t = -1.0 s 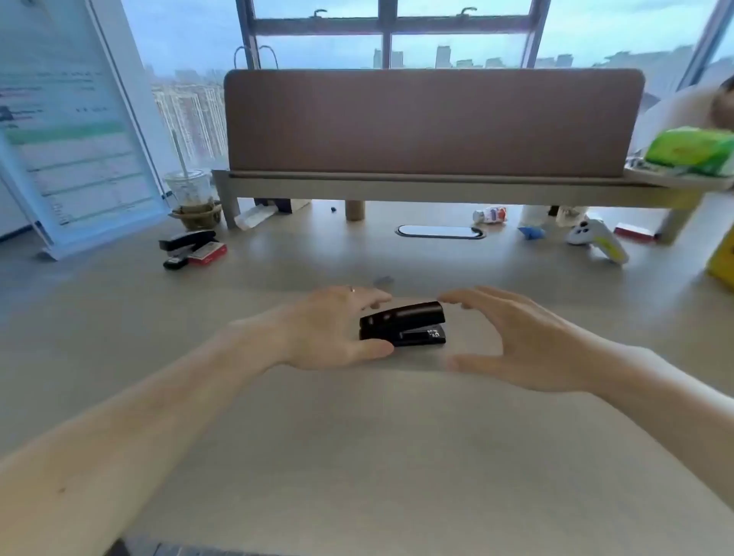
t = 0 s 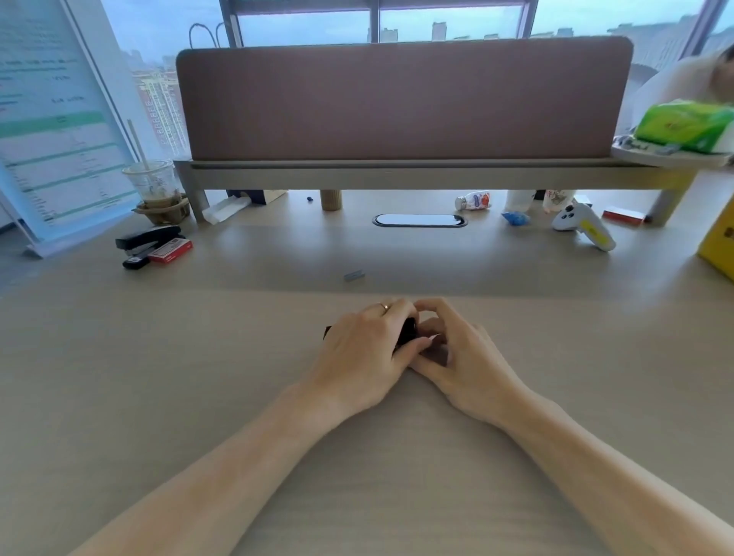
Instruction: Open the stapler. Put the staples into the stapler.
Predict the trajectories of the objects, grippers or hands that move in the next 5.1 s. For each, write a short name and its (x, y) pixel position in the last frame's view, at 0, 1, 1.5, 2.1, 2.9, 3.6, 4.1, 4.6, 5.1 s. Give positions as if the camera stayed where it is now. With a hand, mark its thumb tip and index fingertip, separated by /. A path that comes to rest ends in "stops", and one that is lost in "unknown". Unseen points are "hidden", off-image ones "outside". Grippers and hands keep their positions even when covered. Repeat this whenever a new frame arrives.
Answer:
black stapler: (404, 334) (350, 344) (346, 345) (329, 336) (329, 336) (320, 345) (318, 345) (321, 346) (324, 346)
strip of silver staples: (354, 275) (354, 275) (354, 275) (354, 275) (389, 346) (384, 329) (382, 324) (381, 334) (382, 336)
left hand: (431, 333)/(416, 318) (298, 326)/(309, 318) (324, 348)/(326, 334) (356, 277)/(347, 264) (391, 349)/(394, 341) (380, 332)/(387, 323) (377, 328)/(382, 319) (383, 339)/(386, 328) (369, 335)/(382, 332)
right hand: (405, 353)/(406, 314) (402, 355)/(401, 338) (402, 355)/(400, 338) (422, 319)/(410, 316) (419, 331)/(418, 339) (399, 361)/(397, 340) (403, 349)/(404, 328) (396, 339)/(393, 334) (403, 357)/(403, 335)

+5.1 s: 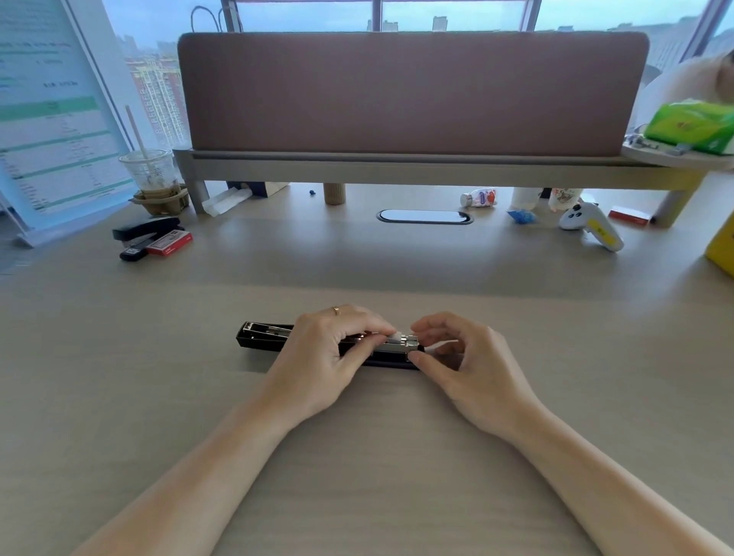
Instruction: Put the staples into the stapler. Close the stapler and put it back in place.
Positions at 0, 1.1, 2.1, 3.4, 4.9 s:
black stapler: (333, 345) (333, 345) (344, 347) (387, 343) (377, 345)
left hand: (380, 334)/(393, 332) (380, 335)/(393, 332) (382, 348)/(373, 343) (404, 347)/(405, 330) (363, 358)/(355, 337)
right hand: (413, 357)/(414, 334) (413, 358)/(414, 348) (414, 357)/(415, 346) (414, 354)/(412, 350) (434, 302)/(430, 288)

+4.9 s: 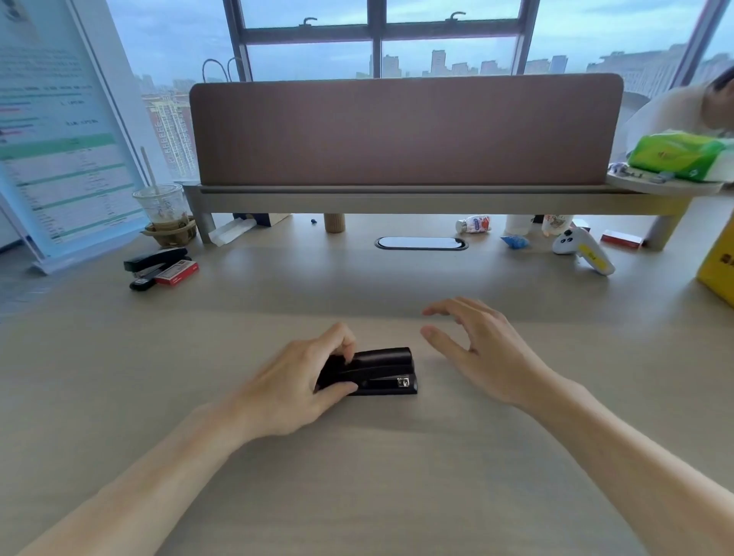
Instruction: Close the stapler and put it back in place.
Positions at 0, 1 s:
black stapler: (370, 373) (371, 248)
left hand: (357, 386)/(349, 365) (366, 257)/(355, 248)
right hand: (425, 330)/(422, 316) (406, 327)/(398, 298)

